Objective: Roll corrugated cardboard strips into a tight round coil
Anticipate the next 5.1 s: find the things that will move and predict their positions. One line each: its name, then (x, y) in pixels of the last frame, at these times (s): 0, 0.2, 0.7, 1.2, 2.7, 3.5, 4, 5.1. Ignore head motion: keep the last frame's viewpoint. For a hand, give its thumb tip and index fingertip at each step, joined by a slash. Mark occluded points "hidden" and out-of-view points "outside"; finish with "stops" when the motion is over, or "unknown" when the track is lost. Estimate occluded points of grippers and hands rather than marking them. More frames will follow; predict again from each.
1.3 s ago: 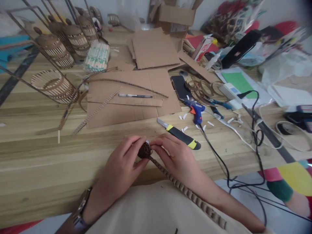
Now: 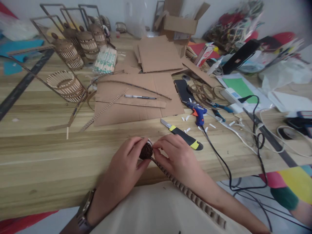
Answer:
corrugated cardboard strip coil: (146, 151) (147, 151) (149, 154) (148, 152) (143, 144) (146, 150) (148, 155) (150, 148)
left hand: (144, 152)/(150, 140) (144, 153)/(149, 141) (145, 156)/(152, 139) (145, 155)/(151, 139) (142, 144)/(141, 137) (142, 152)/(147, 148) (144, 153)/(152, 153) (143, 149)/(155, 148)
right hand: (156, 147)/(153, 151) (156, 146)/(155, 152) (174, 128)/(173, 131) (196, 120)/(192, 120) (152, 146)/(150, 143) (155, 147)/(152, 150) (152, 152)/(154, 158) (152, 150)/(154, 157)

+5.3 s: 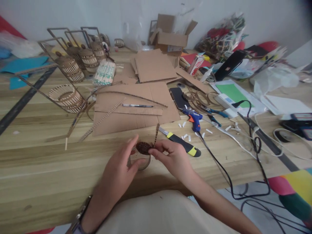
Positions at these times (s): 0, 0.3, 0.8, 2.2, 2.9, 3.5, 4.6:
corrugated cardboard strip coil: (144, 148) (139, 154) (140, 157) (142, 158) (141, 159) (142, 164) (121, 155)
left hand: (140, 155)/(140, 138) (141, 157)/(143, 142) (146, 163)/(147, 148) (140, 155)/(144, 147) (140, 160)/(144, 143) (140, 164)/(151, 147) (127, 158)/(126, 145)
right hand: (149, 150)/(155, 157) (137, 158)/(149, 160) (143, 157)/(147, 157) (150, 152)/(149, 155) (144, 158)/(144, 162) (146, 164)/(145, 172) (149, 161)/(145, 160)

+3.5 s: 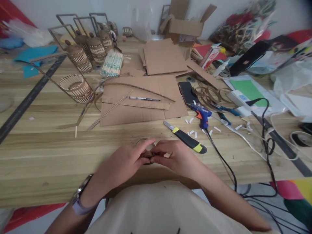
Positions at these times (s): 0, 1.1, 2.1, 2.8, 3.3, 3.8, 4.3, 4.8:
corrugated cardboard strip coil: (147, 156) (128, 146) (142, 170) (138, 164) (139, 169) (136, 166) (138, 153) (146, 151)
thin roll of double-sided tape: (144, 150) (144, 150) (143, 146) (137, 141) (137, 144) (135, 140) (149, 134) (149, 134)
small piece of white tape: hidden hidden hidden hidden hidden hidden (153, 133) (154, 145)
left hand: (146, 156)/(157, 140) (133, 149)/(132, 137) (145, 186)/(151, 163) (141, 173)/(147, 157) (139, 179)/(148, 161) (137, 177)/(145, 159) (141, 159)/(144, 144) (150, 158)/(153, 140)
right hand: (152, 156)/(150, 163) (154, 154)/(150, 153) (155, 136)/(151, 126) (159, 131)/(152, 130) (156, 136)/(155, 139) (171, 126)/(166, 125) (157, 140)/(150, 136) (154, 146)/(157, 146)

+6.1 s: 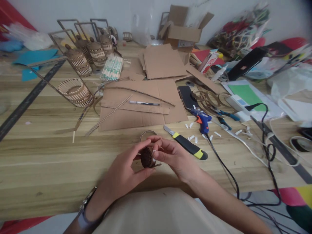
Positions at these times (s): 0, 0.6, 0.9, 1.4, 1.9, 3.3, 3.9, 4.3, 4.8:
left hand: (152, 167)/(153, 141) (148, 168)/(147, 144) (149, 167)/(147, 148) (151, 167)/(157, 154) (145, 160)/(151, 149) (150, 160)/(150, 147) (151, 162)/(151, 147) stops
right hand: (152, 153)/(155, 155) (150, 153)/(152, 150) (153, 155)/(151, 153) (158, 152)/(151, 142) (153, 155)/(150, 158) (155, 153)/(152, 158) stops

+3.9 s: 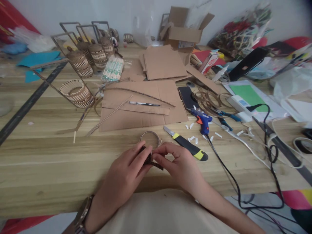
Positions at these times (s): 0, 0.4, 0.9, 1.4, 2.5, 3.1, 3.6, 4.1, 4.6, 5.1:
small piece of white tape: hidden hidden hidden hidden hidden (153, 156) (153, 152) (153, 152) (169, 142) (196, 134)
right hand: (154, 154)/(152, 159) (154, 154)/(152, 159) (155, 154)/(151, 159) (155, 155)/(151, 161) (158, 157)/(158, 164) (167, 152)/(165, 159) (160, 156)/(154, 161) (160, 156)/(158, 162) (175, 143)/(174, 147) (202, 135)/(200, 133)

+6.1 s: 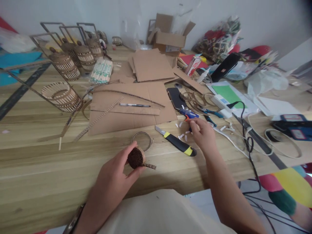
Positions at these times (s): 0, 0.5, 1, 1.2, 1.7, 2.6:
corrugated cardboard strip coil: (136, 157) (132, 148) (137, 149) (135, 151) (130, 151) (137, 165)
left hand: (139, 162)/(136, 145) (137, 149)/(129, 134) (135, 151)/(128, 133) (138, 149)/(136, 139) (134, 146)/(133, 143) (141, 164)/(142, 163)
right hand: (192, 122)/(187, 122) (143, 157)/(140, 157) (140, 149)/(150, 161) (138, 152)/(148, 163) (144, 160)/(143, 157) (150, 160)/(150, 167)

